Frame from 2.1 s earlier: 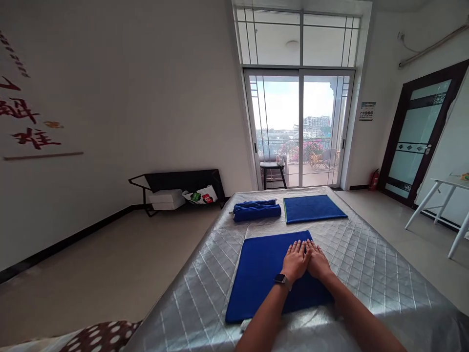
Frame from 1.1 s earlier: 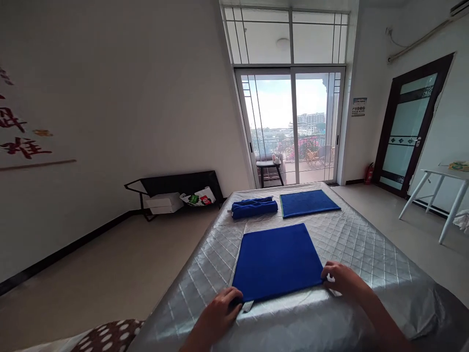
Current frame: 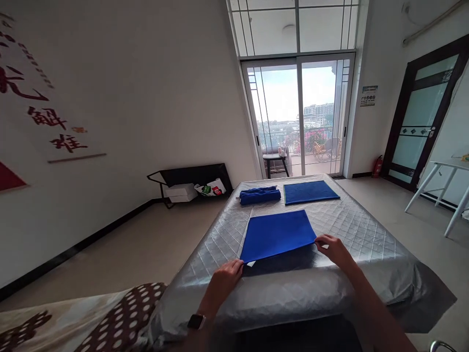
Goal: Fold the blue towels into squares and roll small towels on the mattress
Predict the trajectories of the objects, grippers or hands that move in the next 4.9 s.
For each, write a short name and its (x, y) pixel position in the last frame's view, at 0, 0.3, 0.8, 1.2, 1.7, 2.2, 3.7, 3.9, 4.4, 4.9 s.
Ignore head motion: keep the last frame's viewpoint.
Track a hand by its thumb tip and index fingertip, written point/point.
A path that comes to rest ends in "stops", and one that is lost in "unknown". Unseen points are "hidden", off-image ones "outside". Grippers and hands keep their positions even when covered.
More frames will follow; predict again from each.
folded blue towel: (278, 234) (280, 232) (292, 229) (308, 194) (306, 178) (307, 192) stops
blue towel with white tag: (260, 197) (260, 197) (260, 197) (260, 197) (260, 197) (260, 197) (262, 215) (280, 227) (290, 226) (293, 229)
left hand: (241, 266)/(245, 265) (236, 260)/(241, 257) (242, 225)/(246, 223) (276, 171)/(276, 170) (286, 187)/(288, 186) (287, 205)/(291, 205) unknown
right hand: (316, 242)/(312, 242) (322, 237)/(317, 236) (340, 207)/(335, 198) (331, 162)/(331, 164) (332, 177)/(329, 178) (335, 199)/(331, 199) (283, 222)/(275, 217) (306, 229)/(299, 224) (289, 225)/(283, 221) (271, 236)/(268, 236)

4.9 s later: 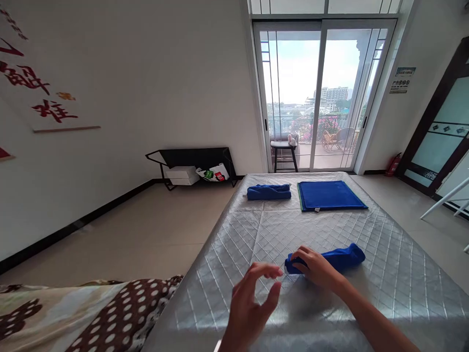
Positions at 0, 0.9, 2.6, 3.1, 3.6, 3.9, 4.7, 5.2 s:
blue towel with white tag: (325, 260) (331, 277) (310, 292) (300, 244) (295, 245) (303, 255) (304, 264) (304, 264)
left hand: (283, 276)/(286, 263) (306, 278)/(304, 285) unknown
right hand: (294, 262)/(289, 261) (315, 281)/(309, 273) outside (420, 209)/(410, 206) (413, 263)/(403, 259) (402, 285)/(395, 284) (308, 245)/(302, 238) (307, 238)/(305, 228)

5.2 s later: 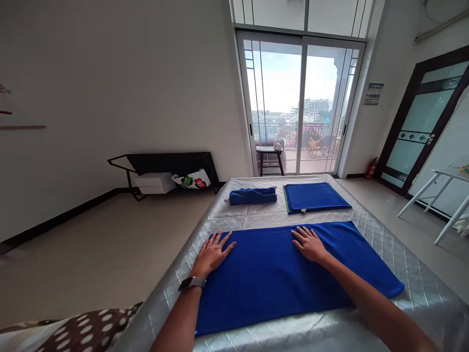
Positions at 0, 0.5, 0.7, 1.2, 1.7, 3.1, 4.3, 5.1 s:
right hand: (293, 240)/(291, 230) (344, 229)/(343, 220) (338, 226)/(336, 218) (273, 241)/(275, 229) (343, 226)/(347, 219) (340, 224)/(340, 217) (346, 226)/(348, 219) (296, 234)/(300, 224)

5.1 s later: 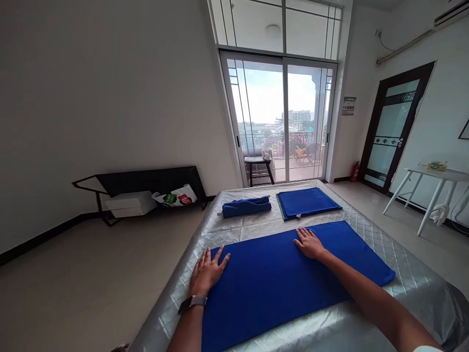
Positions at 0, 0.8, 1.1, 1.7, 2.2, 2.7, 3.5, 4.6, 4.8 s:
left hand: (226, 257)/(219, 246) (223, 260)/(217, 249) (219, 262)/(218, 250) (224, 258)/(219, 247) (226, 258)/(219, 247) (226, 255)/(219, 245) (233, 312)/(234, 287) (231, 250)/(225, 243) (229, 253)/(226, 244)
right hand: (294, 239)/(296, 229) (273, 244)/(273, 233) (267, 250)/(267, 238) (338, 226)/(340, 219) (265, 269)/(270, 250) (360, 243)/(363, 234) (285, 284)/(285, 263) (293, 248)/(292, 236) (271, 248)/(272, 237)

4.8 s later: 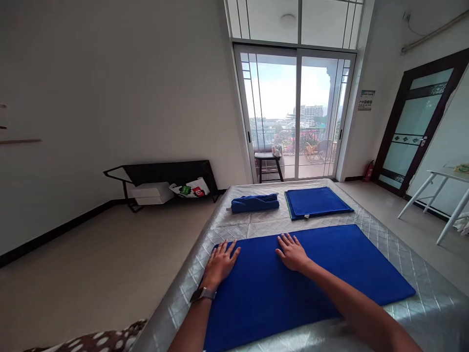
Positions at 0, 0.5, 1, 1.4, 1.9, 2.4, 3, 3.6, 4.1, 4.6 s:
left hand: (237, 249)/(233, 239) (235, 250)/(234, 240) (232, 247)/(231, 238) (228, 250)/(227, 241) (227, 251)/(226, 242) (225, 252)/(225, 242) (223, 252)/(222, 243) (225, 249)/(224, 241) (223, 246)/(221, 238) (253, 291)/(257, 272)
right hand: (277, 248)/(278, 236) (341, 230)/(343, 223) (342, 225)/(345, 218) (269, 249)/(269, 237) (249, 250)/(254, 237) (347, 229)/(350, 222) (325, 231)/(325, 220) (302, 241)/(304, 230) (362, 229)/(362, 221) (259, 291)/(261, 266)

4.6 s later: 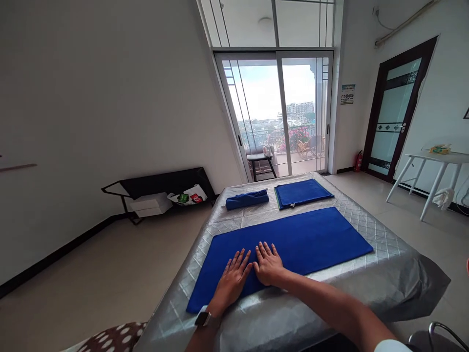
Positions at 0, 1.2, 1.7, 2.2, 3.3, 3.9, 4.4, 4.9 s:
blue towel with white tag: (282, 248) (282, 248) (282, 248) (284, 249) (263, 258) (254, 262) stops
right hand: (251, 264)/(252, 247) (356, 229)/(357, 224) (369, 245)/(370, 245) (368, 246)/(364, 244) (301, 256)/(291, 254) (185, 317)/(177, 321) (208, 234)/(212, 228) (218, 228)/(212, 227)

